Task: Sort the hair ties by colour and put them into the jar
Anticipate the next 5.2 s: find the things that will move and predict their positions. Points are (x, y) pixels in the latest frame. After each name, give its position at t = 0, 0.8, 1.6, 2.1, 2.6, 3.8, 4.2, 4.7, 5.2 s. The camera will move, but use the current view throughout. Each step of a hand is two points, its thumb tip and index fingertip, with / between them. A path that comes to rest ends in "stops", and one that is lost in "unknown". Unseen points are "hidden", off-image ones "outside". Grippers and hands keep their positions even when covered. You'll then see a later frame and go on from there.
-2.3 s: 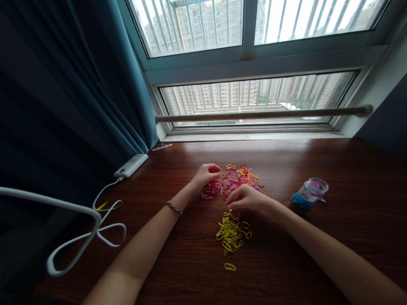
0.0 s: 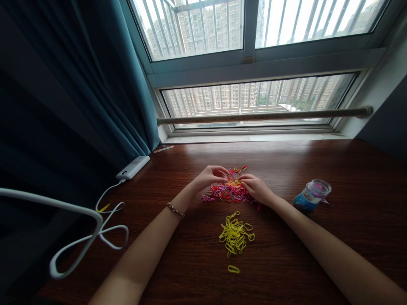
yellow hair tie: hidden hidden (228, 179) (228, 179) (229, 181) (237, 199) hidden hidden hidden
yellow hair tie: hidden hidden hidden hidden (235, 181) (245, 176) (234, 211) hidden hidden
left hand: (228, 183)/(230, 176) (230, 182)/(231, 181) (229, 183)/(227, 182) (229, 181)/(227, 178) (230, 184)/(230, 177) (238, 199)/(238, 199) (230, 182)/(235, 182) (227, 185)/(233, 186) (228, 180)/(228, 181)
right hand: (242, 183)/(236, 184) (246, 177)/(244, 177) (238, 190)/(231, 185) (236, 192)/(229, 186) (240, 182)/(235, 184) (246, 175)/(244, 178) (234, 205)/(235, 210) (249, 185)/(247, 185) (249, 180)/(247, 181)

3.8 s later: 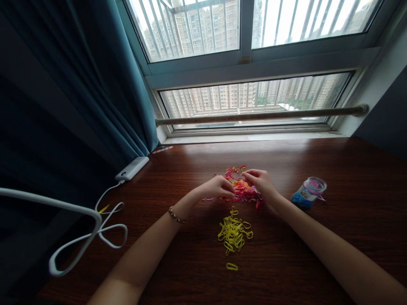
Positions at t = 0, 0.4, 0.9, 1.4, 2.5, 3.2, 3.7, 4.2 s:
yellow hair tie: (242, 175) (231, 209) hidden hidden hidden hidden hidden hidden
left hand: (235, 198)/(236, 198) (228, 181)/(233, 181) (225, 184)/(231, 185) (226, 180)/(226, 180) (232, 185)/(236, 185) (230, 182)/(228, 180) (225, 180)/(233, 179) (232, 181)/(233, 176)
right hand: (244, 174)/(242, 177) (232, 203)/(233, 209) (247, 184)/(245, 184) (246, 179)/(245, 180) (235, 196)/(234, 196) (246, 184)/(242, 183) (247, 181)/(244, 181) (245, 177)/(245, 179)

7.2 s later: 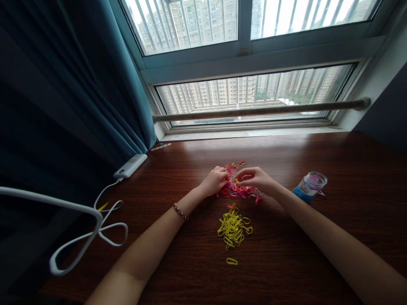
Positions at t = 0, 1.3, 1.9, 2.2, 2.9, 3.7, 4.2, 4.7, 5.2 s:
orange hair tie: (232, 205) (232, 205) (232, 205) (232, 205) (232, 208) (227, 185) hidden hidden hidden
yellow hair tie: hidden (231, 177) (235, 206) (235, 208) (235, 208) (235, 208) (235, 208) (235, 208) hidden
yellow hair tie: hidden hidden hidden hidden hidden hidden hidden (228, 184) (236, 208)
left hand: (229, 181)/(230, 182) (232, 181)/(232, 180) (237, 207)/(236, 208) (231, 199)/(232, 198) (230, 208)/(233, 209) (228, 186)/(231, 186) (219, 176)/(220, 174) (228, 184)/(228, 184) (233, 209)/(238, 208)
right hand: (239, 187)/(236, 180) (244, 176)/(237, 174) (240, 182)/(232, 182) (239, 183)/(234, 183) (240, 183)/(235, 184) (241, 176)/(239, 177) (242, 174)/(240, 173) (242, 171)/(240, 170) (242, 170)/(243, 172)

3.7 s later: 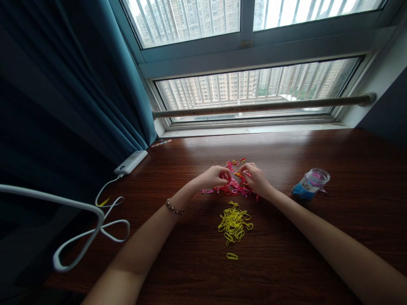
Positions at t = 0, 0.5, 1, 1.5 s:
yellow hair tie: hidden hidden (228, 181) (236, 204)
left hand: (228, 183)/(231, 182) (219, 172)/(220, 171) (228, 181)/(228, 180) (233, 205)/(238, 204)

